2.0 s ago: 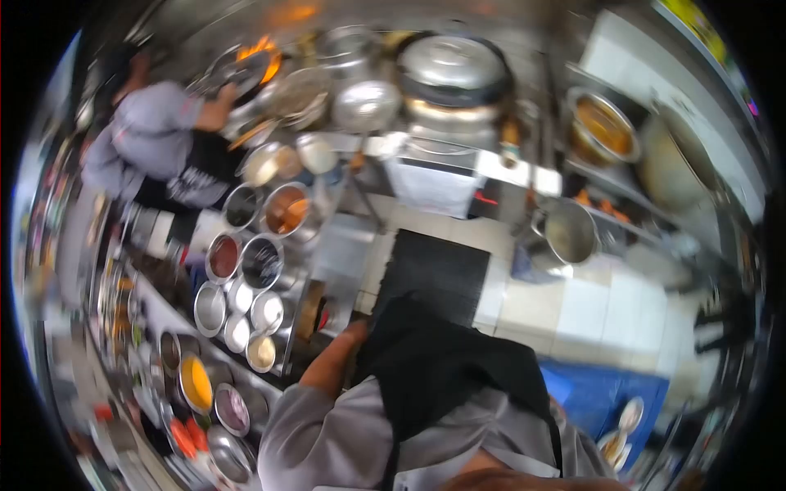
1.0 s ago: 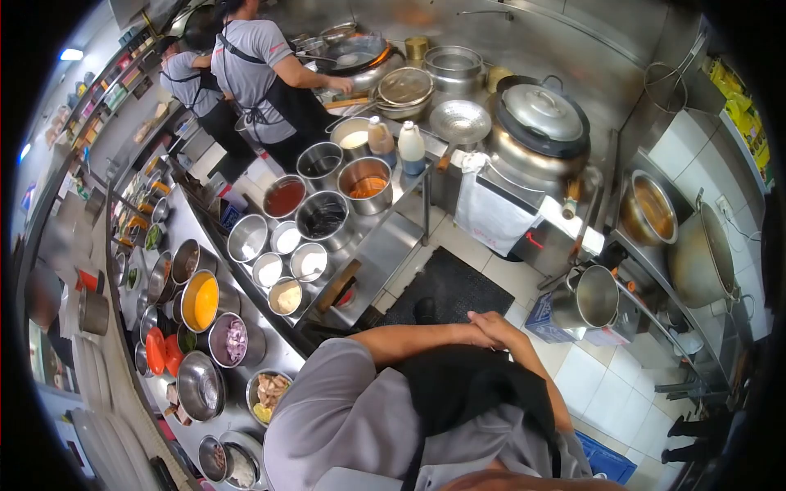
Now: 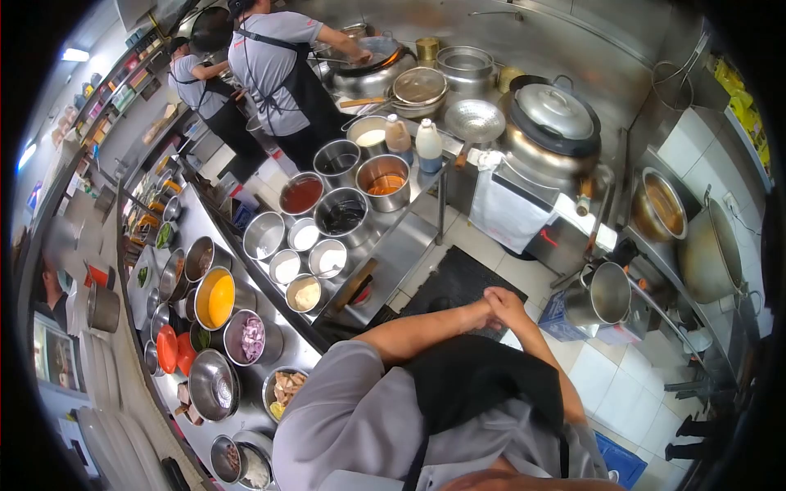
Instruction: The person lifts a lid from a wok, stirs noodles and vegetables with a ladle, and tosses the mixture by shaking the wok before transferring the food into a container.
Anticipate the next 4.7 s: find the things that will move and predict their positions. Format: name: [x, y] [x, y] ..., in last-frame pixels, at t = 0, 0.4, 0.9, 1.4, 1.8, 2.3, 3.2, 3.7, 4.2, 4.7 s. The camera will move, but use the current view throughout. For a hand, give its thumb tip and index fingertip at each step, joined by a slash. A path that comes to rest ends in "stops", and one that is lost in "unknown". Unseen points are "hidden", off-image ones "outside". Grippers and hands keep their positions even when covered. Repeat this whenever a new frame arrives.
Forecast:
left hand: [516, 312]/[517, 312] [521, 323]/[522, 325] [511, 276]/[520, 292] [511, 280]/[522, 302] [511, 283]/[522, 306] [517, 291]/[517, 311] [515, 295]/[512, 317] [519, 299]/[518, 312] stops
right hand: [489, 294]/[489, 294] [480, 302]/[483, 314] [517, 279]/[509, 278] [508, 287]/[499, 276] [503, 295]/[496, 293] [500, 299]/[495, 289] [494, 307]/[500, 287] [498, 312]/[506, 286] stops

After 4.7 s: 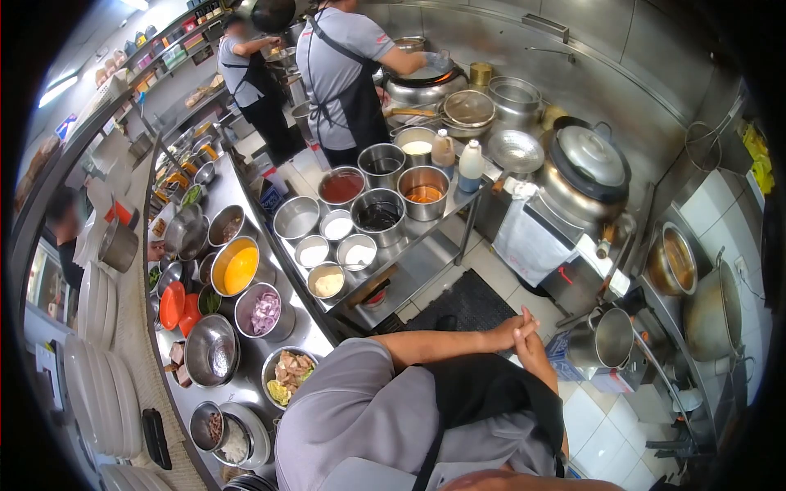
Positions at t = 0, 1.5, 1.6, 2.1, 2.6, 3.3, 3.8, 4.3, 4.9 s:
left hand: [538, 321]/[531, 334] [539, 323]/[534, 331] [538, 324]/[534, 331] [544, 324]/[536, 333] [545, 328]/[539, 335] [562, 324]/[557, 331] [579, 323]/[573, 328] [547, 245]/[536, 232] [535, 199]/[528, 176]
right hand: [517, 331]/[526, 309] [518, 332]/[526, 311] [519, 332]/[527, 311] [524, 333]/[531, 312] [527, 339]/[536, 317] [553, 331]/[559, 313] [572, 329]/[575, 313] [578, 351]/[584, 344] [588, 296]/[593, 294]

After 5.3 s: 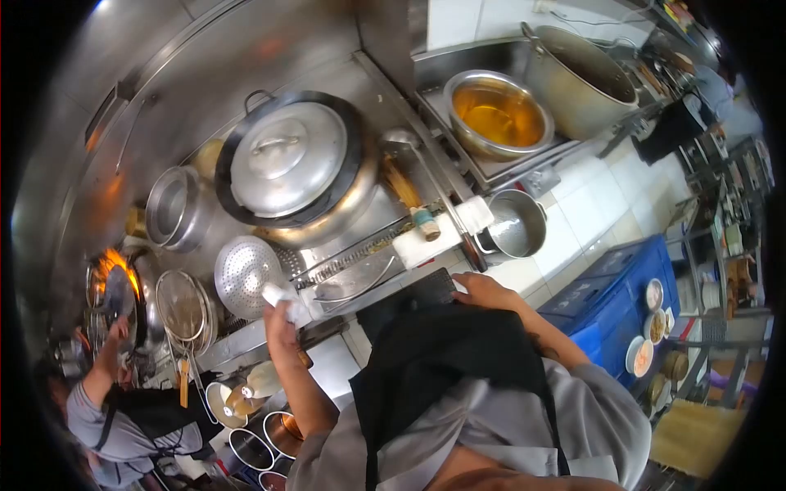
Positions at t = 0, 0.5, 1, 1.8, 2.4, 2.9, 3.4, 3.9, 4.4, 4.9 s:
round metal lid: [287, 158] [287, 158] [295, 155] [193, 166] [384, 118] [572, 70] [598, 76] [587, 64] stops
small white cloth: [286, 304] [262, 145] [277, 143] [154, 165] [372, 64] [597, 38] [614, 51] [613, 36] [536, 256] [400, 329]
left hand: [283, 299]/[282, 291] [269, 151]/[244, 129] [272, 147]/[278, 126] [158, 172]/[145, 161] [375, 77]/[362, 55] [590, 39]/[588, 27] [606, 46]/[605, 41] [611, 40]/[606, 23] [548, 250]/[543, 243] [378, 321]/[408, 310]
right hand: [456, 296]/[456, 278] [471, 292]/[474, 280] [472, 296]/[477, 284] [475, 306]/[474, 291] [544, 328]/[544, 315] [567, 339]/[567, 334] [566, 335]/[565, 333] [569, 338]/[568, 336] [568, 288]/[567, 277] [463, 245]/[465, 226]

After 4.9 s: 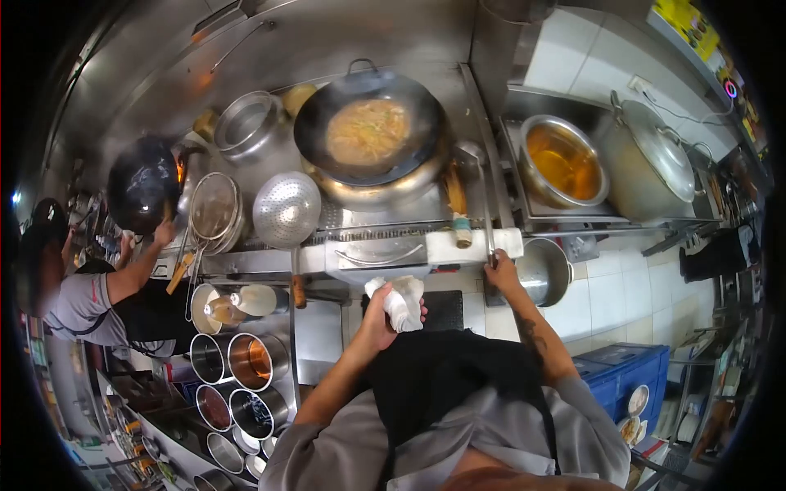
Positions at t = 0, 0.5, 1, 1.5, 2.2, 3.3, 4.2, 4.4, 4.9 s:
small white cloth: [400, 302] [344, 216] [362, 179] [358, 177] [366, 193] [361, 190] [359, 177] stops
long metal ladle: [484, 203] [488, 154] [407, 142] [384, 133] [393, 161] [407, 167] [420, 154] [402, 150] [404, 149]
left hand: [386, 283]/[416, 288] [325, 199]/[354, 202] [357, 165]/[367, 168] [366, 166]/[367, 168] [375, 178]/[379, 178] [368, 175]/[373, 174] stops
right hand: [487, 264]/[496, 249] [488, 227]/[493, 225] [411, 163]/[412, 164] [394, 150]/[398, 147] [456, 181]/[447, 167] [465, 190]/[455, 176] [475, 175]/[469, 163] [446, 177]/[443, 167] [445, 180]/[444, 169]

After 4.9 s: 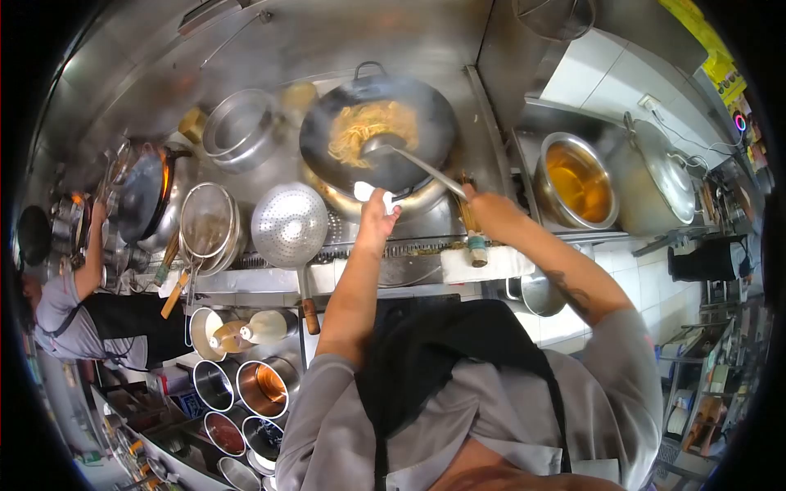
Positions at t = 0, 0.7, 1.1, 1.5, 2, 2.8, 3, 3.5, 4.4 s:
small white cloth: [375, 195] [375, 195] [374, 194] [380, 204] [394, 263] [381, 255] [380, 228] [374, 215] [369, 196]
long metal ladle: [424, 166] [437, 120] [397, 159] [422, 166] [431, 152] [424, 152] [418, 154] [429, 186] [462, 138]
black two-handled wok: [377, 139] [378, 137] [377, 135] [378, 146] [382, 168] [380, 161] [380, 150] [378, 147] [376, 135]
noodles and vegetables: [373, 131] [373, 137] [373, 143] [387, 150] [372, 119] [377, 118] [373, 120] [375, 145] [373, 140]
left hand: [385, 190]/[385, 188] [387, 188]/[385, 187] [387, 185]/[386, 186] [388, 194]/[390, 191] [401, 250]/[407, 251] [390, 247]/[393, 248] [382, 218]/[387, 218] [384, 200]/[388, 199] [379, 190]/[380, 188]
right hand: [476, 209]/[473, 196] [454, 151]/[457, 149] [438, 190]/[436, 175] [490, 196]/[478, 175] [488, 190]/[482, 179] [481, 190]/[478, 179] [479, 194]/[475, 178] [496, 217]/[492, 205] [507, 187]/[510, 174]

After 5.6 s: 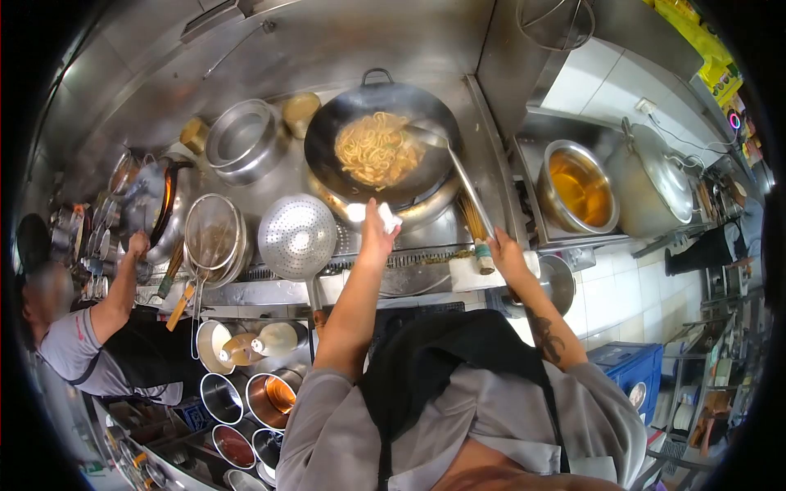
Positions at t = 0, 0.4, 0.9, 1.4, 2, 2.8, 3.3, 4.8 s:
small white cloth: [379, 216] [375, 322] [376, 361] [377, 390] [366, 401] [371, 370] [386, 251] [396, 231]
long metal ladle: [462, 176] [449, 211] [460, 215] [433, 206] [465, 185] [471, 191] [467, 163] [427, 191]
black two-handled wok: [382, 145] [382, 145] [382, 145] [382, 145] [382, 145] [382, 145] [382, 145] [385, 161]
noodles and vegetables: [379, 149] [379, 149] [379, 149] [389, 147] [386, 152] [386, 152] [386, 152] [400, 167]
left hand: [374, 199]/[380, 204] [386, 321]/[382, 318] [402, 414]/[393, 413] [392, 390]/[387, 392] [380, 404]/[374, 402] [386, 371]/[374, 367] [369, 231]/[387, 231] [407, 212]/[410, 212]
right hand: [491, 239]/[494, 229] [487, 269]/[486, 258] [496, 273]/[489, 262] [469, 244]/[464, 233] [484, 239]/[484, 225] [490, 248]/[486, 236] [485, 214]/[485, 207] [495, 226]/[488, 212]

